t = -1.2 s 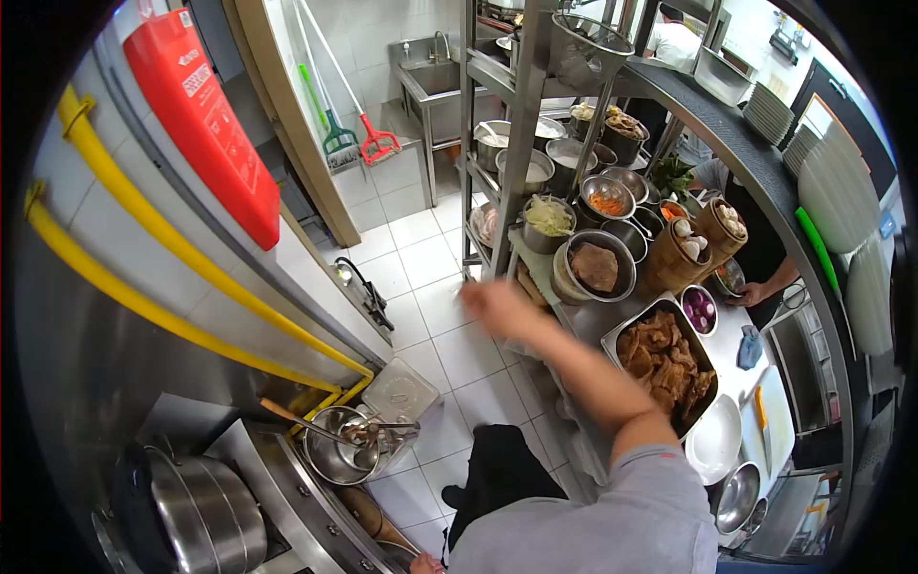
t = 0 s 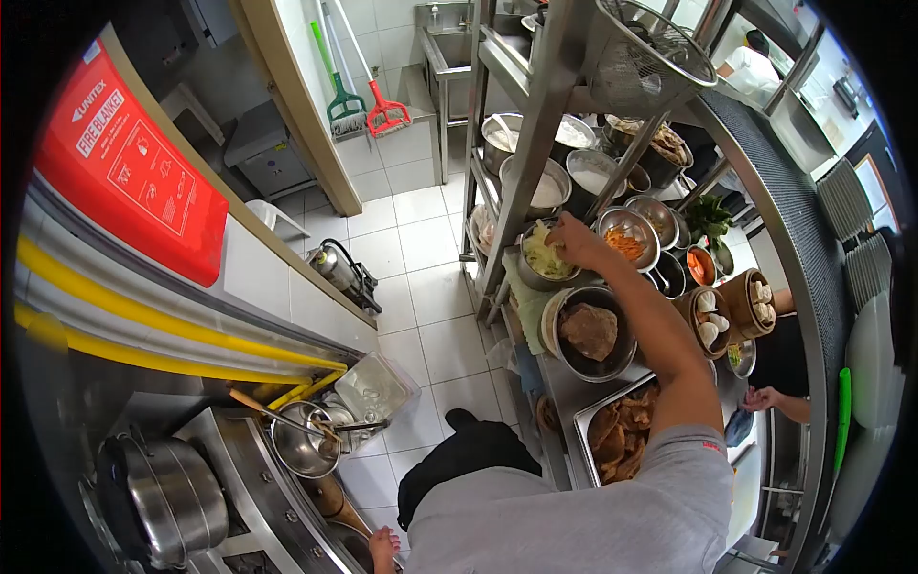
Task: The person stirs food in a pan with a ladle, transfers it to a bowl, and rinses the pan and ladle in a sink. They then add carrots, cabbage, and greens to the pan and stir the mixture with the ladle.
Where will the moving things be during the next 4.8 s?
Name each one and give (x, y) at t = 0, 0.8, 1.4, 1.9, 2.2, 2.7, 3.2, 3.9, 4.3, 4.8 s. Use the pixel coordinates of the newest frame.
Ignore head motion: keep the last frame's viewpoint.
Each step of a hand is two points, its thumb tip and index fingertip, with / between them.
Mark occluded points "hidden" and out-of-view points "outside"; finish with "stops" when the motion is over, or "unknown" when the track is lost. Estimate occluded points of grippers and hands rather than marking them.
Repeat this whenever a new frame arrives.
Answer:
handful of shredded cabbage: (546, 251) (541, 251) (477, 300) outside outside outside outside outside hidden hidden
left hand: (384, 524)/(391, 530) (396, 532)/(404, 536) (397, 543)/(398, 542) outside outside outside outside outside outside outside
right hand: (560, 255)/(544, 241) (550, 259)/(544, 246) (466, 307)/(459, 301) outside outside outside outside outside outside (396, 559)/(397, 555)

